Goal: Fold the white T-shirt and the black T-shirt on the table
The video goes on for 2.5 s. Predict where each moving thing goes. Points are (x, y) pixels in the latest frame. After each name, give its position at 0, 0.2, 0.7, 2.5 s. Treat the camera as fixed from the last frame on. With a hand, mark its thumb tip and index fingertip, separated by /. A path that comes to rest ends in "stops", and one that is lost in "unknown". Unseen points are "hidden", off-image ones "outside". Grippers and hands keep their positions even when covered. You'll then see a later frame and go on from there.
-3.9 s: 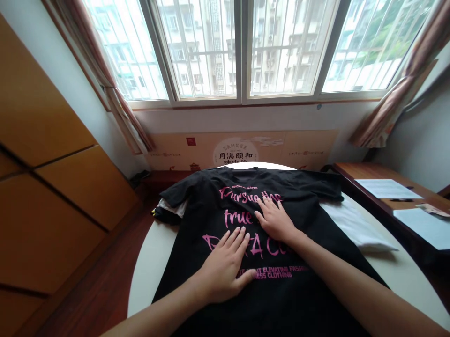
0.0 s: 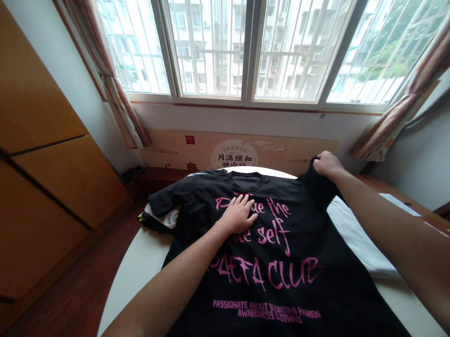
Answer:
black T-shirt with pink lettering: (262, 251) (256, 251) (258, 251) (248, 249)
left hand: (257, 215)/(254, 200) (258, 215)/(254, 200) (258, 216)/(254, 201) (165, 169)/(162, 170)
right hand: (315, 162)/(315, 162) (280, 166)/(281, 165) (268, 187)/(272, 180) (262, 194)/(270, 186)

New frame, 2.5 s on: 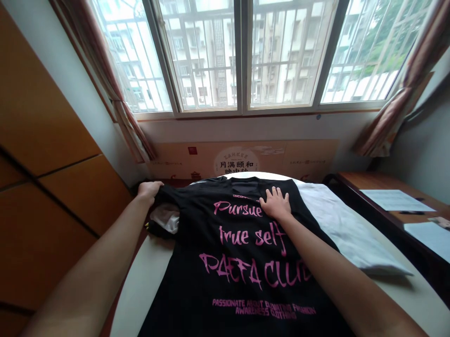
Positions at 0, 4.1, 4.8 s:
black T-shirt with pink lettering: (250, 253) (257, 264) (251, 235)
left hand: (168, 180)/(166, 181) (183, 219)/(190, 215) (194, 187)/(191, 191)

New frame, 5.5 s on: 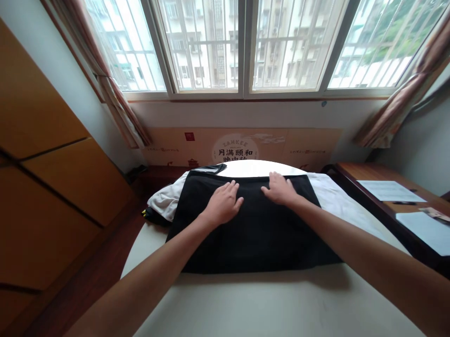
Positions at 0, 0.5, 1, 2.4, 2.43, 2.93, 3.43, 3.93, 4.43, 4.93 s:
black T-shirt with pink lettering: (252, 225) (251, 221) (248, 223) (224, 167) (227, 165) (267, 165) (274, 196) (280, 247) (256, 252) (237, 252)
left hand: (238, 196)/(234, 184) (253, 230)/(246, 208) (194, 264)/(199, 240) (260, 216)/(257, 212) (251, 212)/(249, 208) (202, 150)/(204, 147) (194, 212)/(212, 197) (221, 295)/(229, 254) (218, 225)/(218, 211) (205, 206)/(212, 206)
right hand: (264, 185)/(271, 171) (256, 207)/(260, 192) (258, 250)/(260, 225) (246, 99)/(235, 103) (257, 89)/(242, 93) (356, 115)/(353, 115) (377, 199)/(379, 195) (388, 272)/(397, 271) (323, 212)/(320, 211) (203, 332)/(189, 286)

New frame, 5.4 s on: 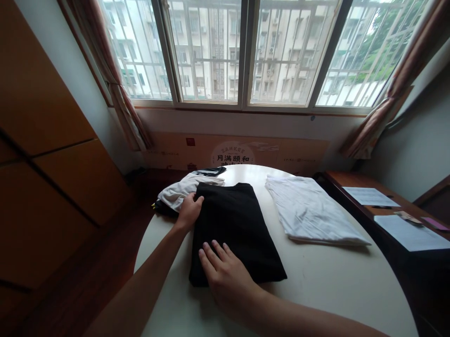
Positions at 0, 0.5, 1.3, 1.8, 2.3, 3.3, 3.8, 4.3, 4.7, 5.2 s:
black T-shirt with pink lettering: (233, 230) (235, 233) (282, 189) (315, 203) stops
crumpled white T-shirt: (180, 190) (180, 190) (180, 190) (180, 190) (180, 190) (180, 190) (192, 189) (237, 215) (237, 213) (249, 241)
left hand: (203, 195)/(204, 195) (214, 220)/(204, 228) (260, 177)/(265, 181) (298, 207)/(294, 200) (290, 197)/(278, 186) (245, 210)/(246, 203) (195, 186)/(196, 183) (262, 234)/(266, 230) (247, 232)/(254, 226) (227, 200)/(229, 201)
right hand: (208, 276)/(198, 251) (250, 207)/(253, 206) (295, 160)/(290, 161) (320, 189)/(319, 183) (309, 189)/(315, 183) (277, 219)/(281, 203) (253, 240)/(251, 222) (258, 231)/(254, 211) (268, 221)/(261, 218) (265, 229)/(265, 235)

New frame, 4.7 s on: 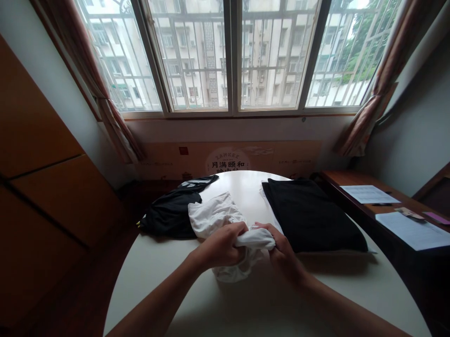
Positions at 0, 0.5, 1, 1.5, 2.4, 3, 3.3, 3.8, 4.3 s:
crumpled white T-shirt: (226, 229) (240, 262) (242, 272) (229, 236) (226, 290) (245, 296) (244, 290) (247, 292) (252, 296)
left hand: (239, 250)/(246, 243) (216, 214)/(219, 215) (218, 207)/(217, 209) (167, 183)/(168, 198) (156, 185)/(166, 193) (248, 232)/(249, 231) (210, 244)/(218, 239) (241, 212)/(246, 229) (249, 238)/(246, 239)
right hand: (261, 236)/(253, 233) (257, 248)/(257, 253) (281, 303)/(265, 292) (277, 253)/(271, 255) (300, 333)/(284, 312) (246, 264)/(247, 257) (247, 255)/(247, 259) (252, 246)/(252, 244) (257, 235)/(251, 239)

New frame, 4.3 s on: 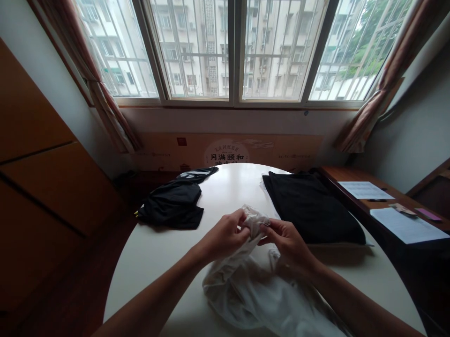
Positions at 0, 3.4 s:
crumpled white T-shirt: (253, 286) (289, 228)
left hand: (250, 229)/(247, 230) (246, 171)/(235, 168)
right hand: (259, 226)/(253, 230) (316, 167)/(319, 169)

